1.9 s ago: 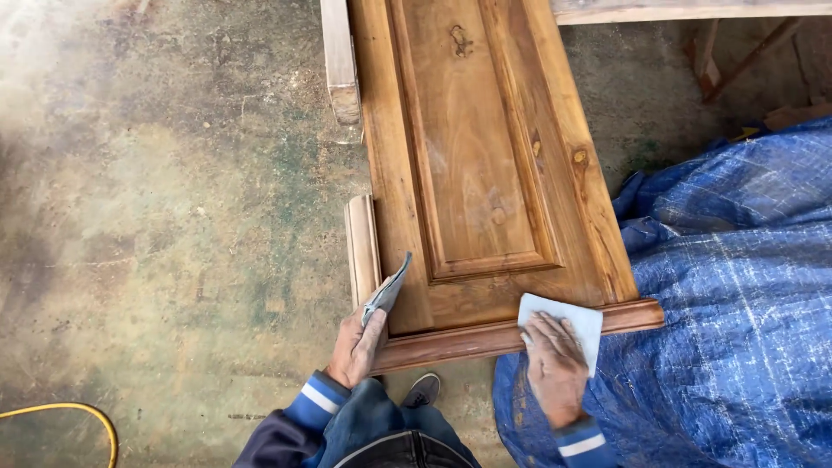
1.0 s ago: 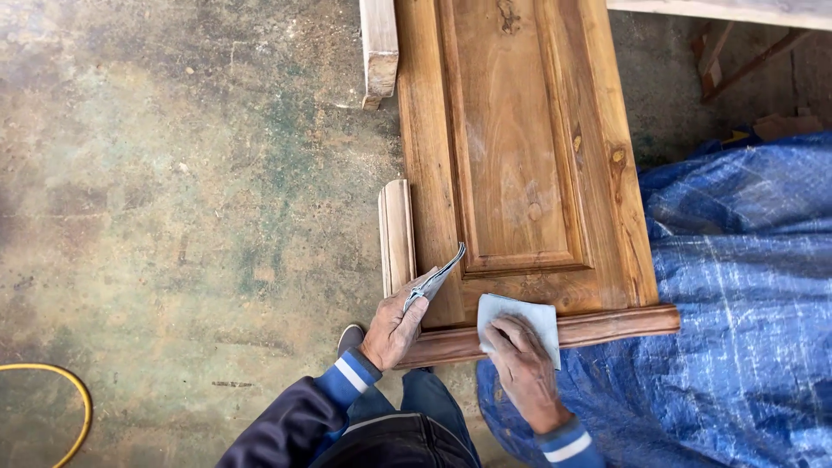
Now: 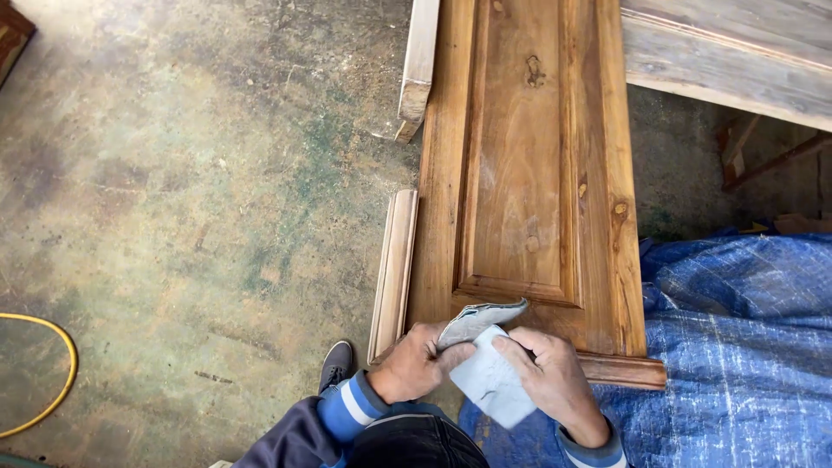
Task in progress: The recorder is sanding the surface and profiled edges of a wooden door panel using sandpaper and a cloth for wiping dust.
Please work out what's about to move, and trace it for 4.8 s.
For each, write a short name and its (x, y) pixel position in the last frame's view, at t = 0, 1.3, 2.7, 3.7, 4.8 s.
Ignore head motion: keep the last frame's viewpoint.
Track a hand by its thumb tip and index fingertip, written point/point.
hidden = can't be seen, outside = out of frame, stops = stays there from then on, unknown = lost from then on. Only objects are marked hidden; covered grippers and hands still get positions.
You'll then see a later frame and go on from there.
worn gray folded sandpaper: (478, 320) (476, 317) (438, 297) (427, 292) (410, 285)
light blue folded sandpaper: (495, 377) (494, 371) (456, 364) (429, 362) (425, 360)
left hand: (472, 353)/(482, 337) (471, 343)/(482, 327) (406, 322)/(434, 280) (411, 305)/(419, 267) (400, 310)/(408, 263)
right hand: (497, 344)/(498, 346) (477, 375)/(473, 365) (465, 364)/(460, 355) (446, 356)/(441, 352) (440, 355)/(438, 353)

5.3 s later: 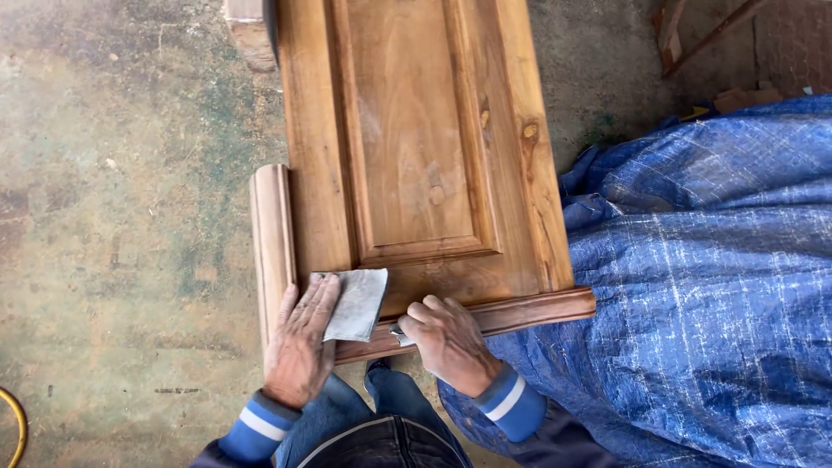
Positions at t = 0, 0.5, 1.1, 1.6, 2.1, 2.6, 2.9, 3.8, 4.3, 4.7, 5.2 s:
worn gray folded sandpaper: (350, 303) (371, 312) (369, 314) (348, 288) (299, 264) (281, 270) (331, 308) (441, 308) (449, 307) (446, 305) (367, 276)
light blue folded sandpaper: (403, 334) (486, 328) (475, 333) (457, 335) (334, 349) (317, 348) (499, 328) (527, 314) (564, 319) (548, 311) (526, 326)
left hand: (330, 341)/(336, 280) (345, 340)/(356, 284) (343, 343)/(354, 288) (340, 317)/(346, 274) (297, 283)/(313, 263) (280, 289)/(298, 269) (304, 341)/(321, 285) (427, 335)/(431, 287) (435, 332)/(438, 287) (429, 331)/(436, 285) (360, 310)/(355, 269)
right hand: (422, 325)/(419, 330) (502, 324)/(493, 323) (494, 326)/(485, 327) (477, 329)/(464, 328) (347, 340)/(350, 343) (335, 346)/(330, 341) (511, 329)/(499, 326) (537, 313)/(530, 310) (573, 316)/(571, 317) (550, 309)/(544, 308) (529, 326)/(526, 321)

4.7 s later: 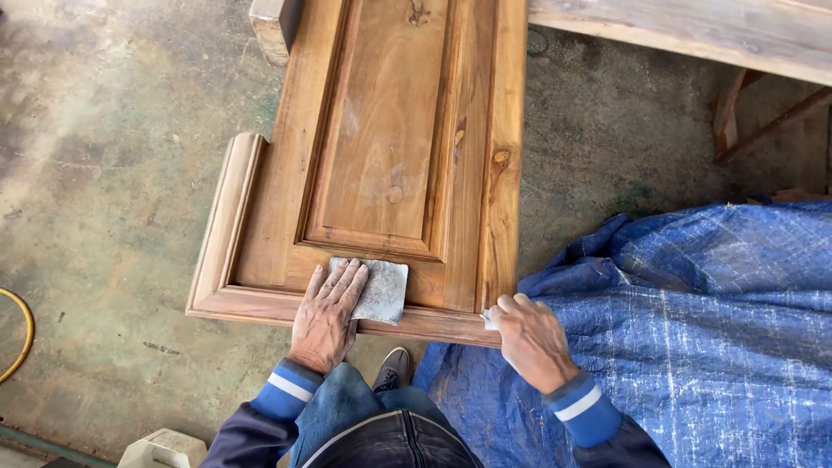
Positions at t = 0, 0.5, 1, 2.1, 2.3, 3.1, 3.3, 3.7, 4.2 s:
worn gray folded sandpaper: (373, 290) (284, 239) (172, 226) (174, 218) (171, 218) (150, 224) (160, 228) (188, 245) (340, 291)
light blue folded sandpaper: (491, 319) (455, 325) (385, 309) (288, 282) (277, 287) (291, 289) (298, 293) (411, 306) (485, 310)
left hand: (354, 315)/(363, 266) (270, 271)/(272, 230) (169, 249)/(172, 215) (161, 246)/(168, 208) (155, 248)/(163, 208) (130, 256)/(146, 212) (137, 260)/(152, 218) (167, 283)/(167, 225) (316, 315)/(331, 265)
right hand: (493, 317)/(488, 316) (458, 326)/(454, 320) (387, 308)/(385, 306) (282, 284)/(287, 279) (279, 284)/(280, 285) (306, 289)/(298, 293) (307, 292)/(301, 297) (411, 307)/(409, 313) (498, 312)/(485, 310)

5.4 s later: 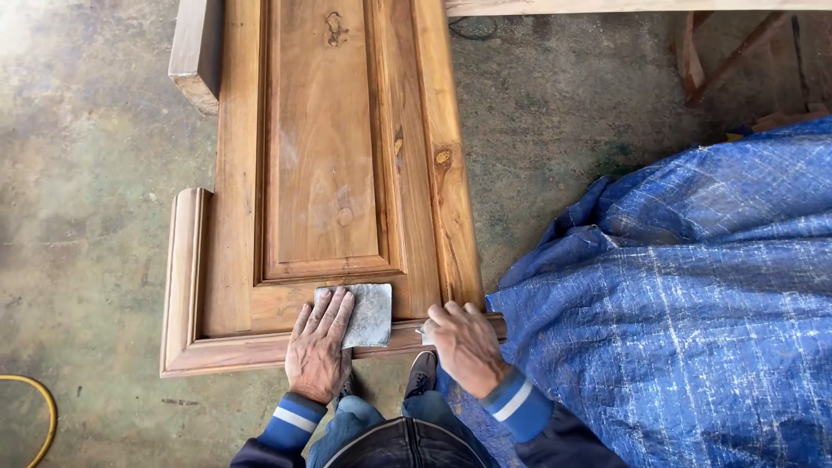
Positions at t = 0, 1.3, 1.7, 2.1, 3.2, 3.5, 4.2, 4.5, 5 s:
worn gray folded sandpaper: (360, 315) (413, 312) (418, 309) (421, 307) (423, 307) (424, 306) (413, 297) (413, 301) (401, 296)
light blue folded sandpaper: (428, 333) (515, 332) (521, 328) (527, 314) (523, 338) (535, 332) (497, 326) (539, 328) (463, 335)
left hand: (344, 344)/(349, 293) (394, 342)/(402, 291) (399, 340)/(410, 288) (400, 337)/(413, 284) (404, 337)/(415, 283) (403, 336)/(416, 283) (395, 324)/(401, 275) (394, 330)/(401, 278) (385, 325)/(389, 276)
right hand: (440, 330)/(444, 330) (508, 334)/(510, 328) (520, 328)/(518, 325) (521, 314)/(516, 316) (524, 335)/(516, 324) (522, 332)/(521, 325) (496, 323)/(497, 327) (520, 328)/(520, 324) (472, 322)/(474, 333)

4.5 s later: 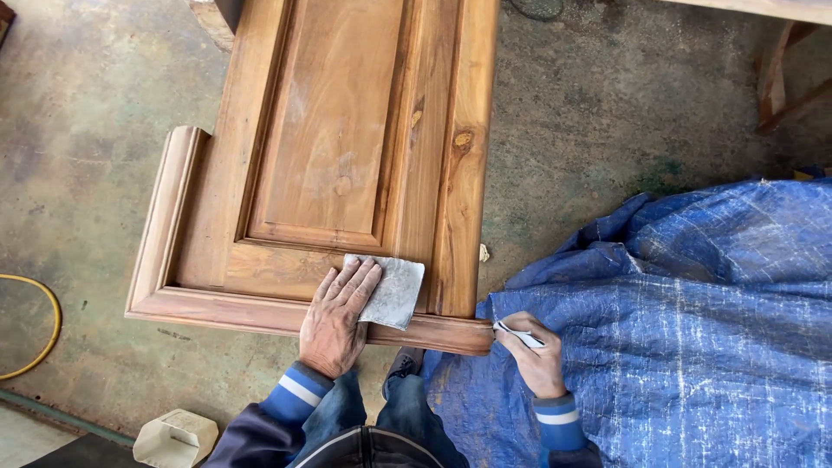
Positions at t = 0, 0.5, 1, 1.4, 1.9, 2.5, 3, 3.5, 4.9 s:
worn gray folded sandpaper: (387, 290) (374, 284) (377, 282) (361, 276) (165, 253) (342, 340) (340, 336) (393, 342) (190, 305)
light blue folded sandpaper: (520, 337) (437, 333) (513, 333) (488, 318) (456, 317) (439, 339) (469, 348) (487, 345) (383, 340)
left hand: (363, 317)/(377, 265) (353, 311)/(363, 261) (362, 308)/(365, 261) (346, 299)/(347, 256) (158, 287)/(156, 241) (306, 361)/(346, 324) (317, 350)/(347, 314) (354, 357)/(389, 325) (172, 332)/(187, 285)
right hand: (500, 333)/(500, 329) (449, 320)/(449, 332) (510, 335)/(513, 335) (487, 325)/(492, 317) (463, 318)/(458, 314) (423, 329)/(435, 322) (465, 335)/(505, 325) (482, 339)/(512, 335) (383, 342)/(370, 323)

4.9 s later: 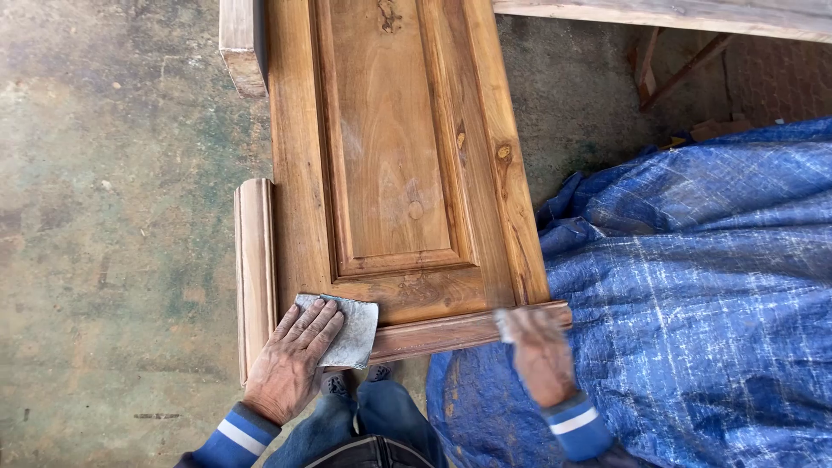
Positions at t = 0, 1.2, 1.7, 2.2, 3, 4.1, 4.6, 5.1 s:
worn gray folded sandpaper: (342, 331) (338, 322) (335, 313) (323, 296) (320, 269) (288, 258) (301, 267) (307, 278)
light blue folded sandpaper: (511, 325) (501, 310) (483, 318) (467, 317) (420, 354) (373, 367) (466, 338) (505, 328)
left hand: (330, 360)/(337, 313) (316, 338)/(345, 306) (315, 328)/(340, 296) (297, 310)/(326, 274) (299, 296)/(320, 252) (274, 270)/(300, 251) (280, 279)/(304, 254) (290, 292)/(312, 264)
right hand: (508, 328)/(497, 313) (493, 316)/(497, 325) (492, 318)/(492, 309) (473, 323)/(456, 304) (409, 368)/(404, 336) (385, 363)/(386, 352) (463, 337)/(476, 329) (465, 332)/(471, 317)

